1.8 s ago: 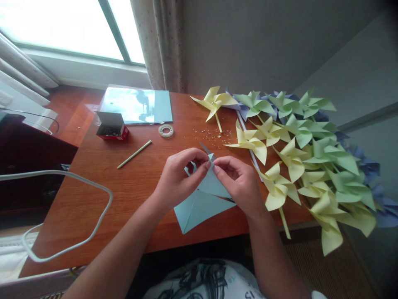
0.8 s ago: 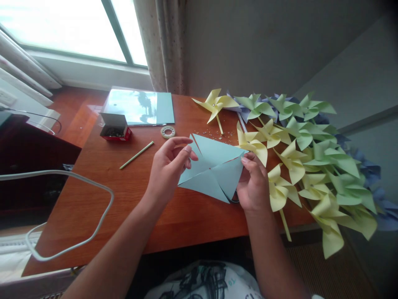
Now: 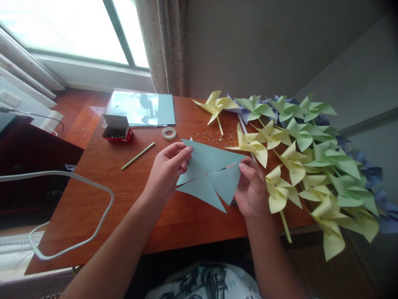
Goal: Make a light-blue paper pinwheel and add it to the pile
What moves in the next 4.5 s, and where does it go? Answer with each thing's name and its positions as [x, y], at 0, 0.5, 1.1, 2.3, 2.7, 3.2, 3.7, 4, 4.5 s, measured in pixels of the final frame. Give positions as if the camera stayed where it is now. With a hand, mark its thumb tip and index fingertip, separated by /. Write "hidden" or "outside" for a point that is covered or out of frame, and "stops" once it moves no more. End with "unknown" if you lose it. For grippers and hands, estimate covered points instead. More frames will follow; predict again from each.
light-blue paper square with diagonal cuts: [207, 174] [195, 183] [196, 189] [197, 187] [196, 186] stops
left hand: [195, 149]/[190, 150] [199, 155]/[198, 155] [208, 163]/[208, 164] [210, 160]/[208, 162] [210, 162]/[207, 162] [208, 162]/[207, 165] [211, 160]/[206, 163] stops
right hand: [239, 164]/[241, 165] [236, 157]/[234, 158] [209, 156]/[208, 156] [211, 160]/[205, 161] [212, 159]/[206, 161] [211, 158]/[208, 156] [210, 161]/[206, 163] stops

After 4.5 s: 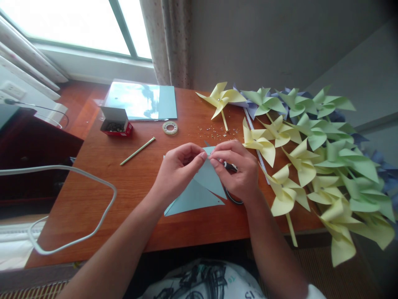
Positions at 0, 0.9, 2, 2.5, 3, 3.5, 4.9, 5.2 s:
left hand: [214, 156]/[208, 161] [218, 160]/[211, 164] [215, 158]/[209, 164] [210, 160]/[209, 164] [208, 158]/[207, 161] stops

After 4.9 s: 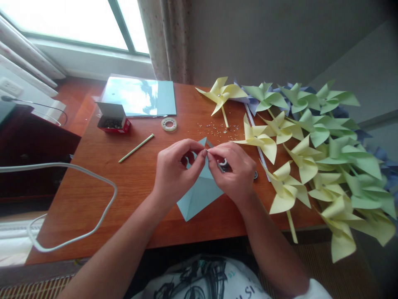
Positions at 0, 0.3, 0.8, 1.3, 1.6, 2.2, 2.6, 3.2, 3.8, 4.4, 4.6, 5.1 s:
left hand: [204, 154]/[204, 157] [206, 155]/[206, 156] [203, 152]/[205, 152] [203, 152]/[206, 155] [207, 154]/[210, 158] [214, 158]/[212, 158] [211, 157]/[211, 160] [208, 155]/[208, 157] [220, 166]/[216, 167] [219, 164]/[216, 169] stops
right hand: [211, 156]/[206, 157] [213, 154]/[209, 157] [211, 156]/[202, 149] [214, 151]/[209, 152] [212, 152]/[212, 154] [213, 151]/[214, 155] [211, 152]/[213, 156] [235, 179]/[234, 163] [219, 160]/[221, 161] [220, 162]/[221, 166] stops

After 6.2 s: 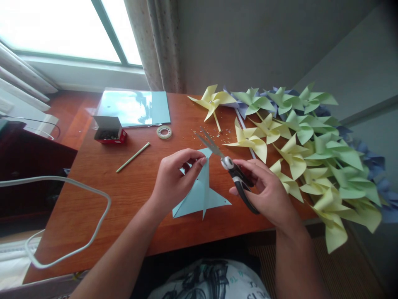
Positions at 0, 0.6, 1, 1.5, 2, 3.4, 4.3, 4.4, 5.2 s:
light-blue paper square with diagonal cuts: [198, 187] [200, 183] [200, 184] [200, 185] [200, 185] [192, 182] [197, 186] [197, 187] [202, 169]
black-and-white handled scissors: [231, 167] [226, 173] [226, 173] [228, 173] [228, 174] [221, 159] stops
left hand: [207, 161]/[205, 164] [201, 163]/[208, 165] [202, 163]/[208, 165] [203, 164]/[211, 162] [205, 164]/[212, 165] [209, 163]/[202, 165] [208, 164]/[205, 163] [208, 164]/[205, 166] [188, 147]/[186, 139]
right hand: [230, 187]/[232, 163] [230, 190]/[229, 163] [231, 190]/[230, 166] [232, 192]/[230, 167] [233, 190]/[231, 166] [225, 172]/[229, 155] [210, 166]/[208, 165] [211, 167]/[208, 166] [231, 163]/[230, 161]

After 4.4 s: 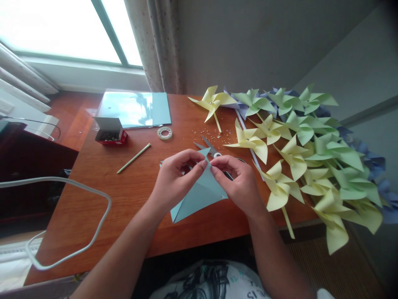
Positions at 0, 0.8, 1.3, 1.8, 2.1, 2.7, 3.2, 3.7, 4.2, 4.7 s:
light-blue paper square with diagonal cuts: [198, 188] [203, 170] [204, 172] [198, 171] [193, 182] [193, 186] stops
left hand: [209, 165]/[206, 167] [189, 148]/[188, 140] [191, 148]/[190, 143] [188, 147]/[183, 149] [195, 153]/[192, 154] [201, 160]/[200, 164] [204, 160]/[202, 163] stops
right hand: [212, 168]/[209, 167] [232, 163]/[231, 162] [234, 167]/[234, 165] [228, 172]/[228, 176] [238, 160]/[236, 161] [205, 152]/[204, 151] [208, 155]/[203, 157] [207, 158]/[199, 160] [211, 152]/[207, 152] [204, 158]/[204, 159]

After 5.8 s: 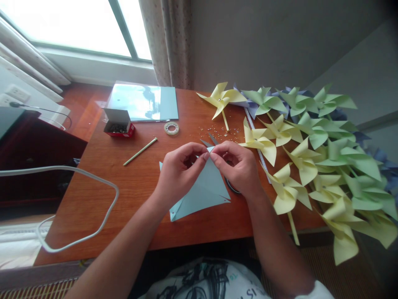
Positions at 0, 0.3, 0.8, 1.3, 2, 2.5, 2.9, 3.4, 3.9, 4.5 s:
light-blue paper square with diagonal cuts: [197, 185] [197, 183] [198, 185] [199, 185] [200, 182] [201, 183] [201, 181] [200, 179] [201, 178] [197, 176]
left hand: [211, 157]/[209, 158] [210, 156]/[207, 158] [208, 157]/[208, 159] [209, 157]/[207, 159] [203, 155]/[205, 158] stops
right hand: [212, 156]/[212, 158] [214, 155]/[212, 157] [212, 156]/[212, 159] [212, 155]/[213, 158] [212, 155]/[209, 160] [211, 154]/[209, 157] [212, 155]/[208, 157] [211, 156]/[204, 154] [212, 155]/[202, 153] [210, 153]/[207, 152]

